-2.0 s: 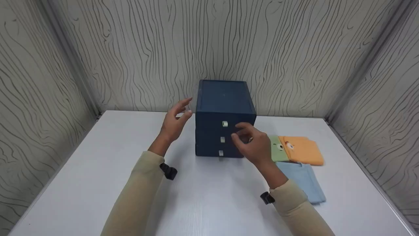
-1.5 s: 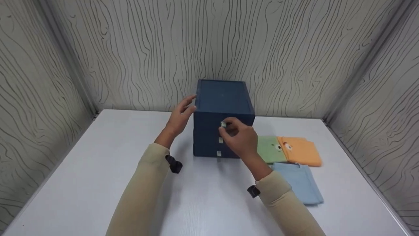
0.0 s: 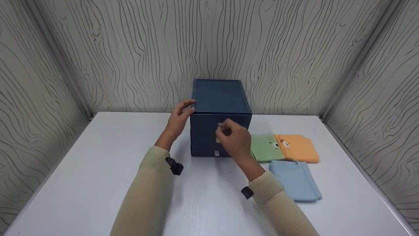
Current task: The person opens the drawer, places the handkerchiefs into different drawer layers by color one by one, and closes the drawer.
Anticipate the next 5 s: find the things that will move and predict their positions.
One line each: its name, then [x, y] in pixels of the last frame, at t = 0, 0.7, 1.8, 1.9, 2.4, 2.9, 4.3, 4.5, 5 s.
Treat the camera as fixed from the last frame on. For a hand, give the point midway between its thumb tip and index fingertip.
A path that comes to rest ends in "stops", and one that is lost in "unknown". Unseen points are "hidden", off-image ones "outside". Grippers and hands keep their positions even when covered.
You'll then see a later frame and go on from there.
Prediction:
dark blue drawer with pull tab: [220, 123] [220, 124] [221, 127] [221, 127] [221, 127] [222, 129] [222, 135] stops
right hand: [224, 134] [225, 137] [225, 139] [226, 140] [226, 141] [226, 142] [227, 150] stops

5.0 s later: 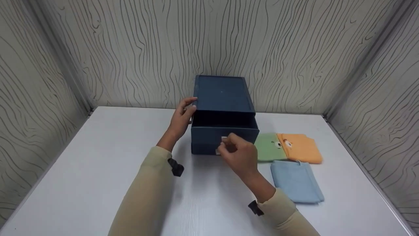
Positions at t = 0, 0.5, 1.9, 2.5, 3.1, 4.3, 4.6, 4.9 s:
dark blue drawer with pull tab: [225, 136] [225, 135] [226, 144] [226, 147] [226, 151] stops
right hand: [229, 150] [229, 151] [231, 161] [232, 164] [232, 169] [262, 152] [264, 151] [268, 151]

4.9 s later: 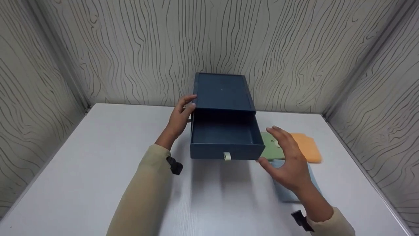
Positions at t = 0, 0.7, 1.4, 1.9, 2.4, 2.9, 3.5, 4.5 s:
light blue folded handkerchief: [297, 182] [297, 182] [297, 182] [297, 182] [297, 182] [294, 181] [293, 178] [293, 173]
right hand: [268, 150] [276, 165] [281, 179] [280, 192] [279, 197] [279, 200] [285, 197] [292, 193]

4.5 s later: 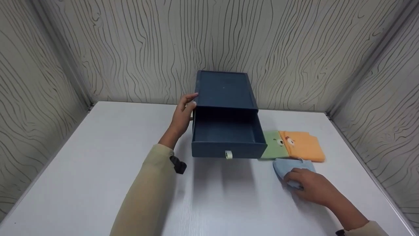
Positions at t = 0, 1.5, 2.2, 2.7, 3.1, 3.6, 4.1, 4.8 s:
light blue folded handkerchief: [295, 172] [297, 157] [290, 143] [287, 133] [283, 129] [278, 121] [268, 119] [250, 118]
right hand: [294, 193] [311, 155] [306, 142] [307, 130] [304, 125] [297, 116] [279, 111] [254, 124]

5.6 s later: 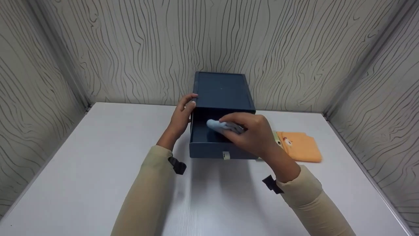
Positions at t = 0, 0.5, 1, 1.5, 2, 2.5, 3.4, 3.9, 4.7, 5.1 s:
light blue folded handkerchief: [228, 129] [225, 137] [227, 139] [227, 136] [225, 123] [222, 120] [226, 123] stops
right hand: [226, 132] [229, 142] [239, 148] [239, 142] [235, 133] [232, 132] [234, 133] [238, 145] [233, 166] [230, 169]

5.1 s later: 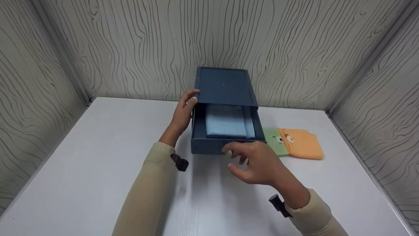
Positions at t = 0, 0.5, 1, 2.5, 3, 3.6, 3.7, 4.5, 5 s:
dark blue drawer with pull tab: [228, 145] [228, 145] [228, 144] [227, 135] [227, 129] [226, 121] [226, 119] [225, 114] [225, 113]
right hand: [232, 165] [228, 166] [230, 163] [231, 152] [230, 146] [228, 136] [228, 134] [229, 127] [228, 125]

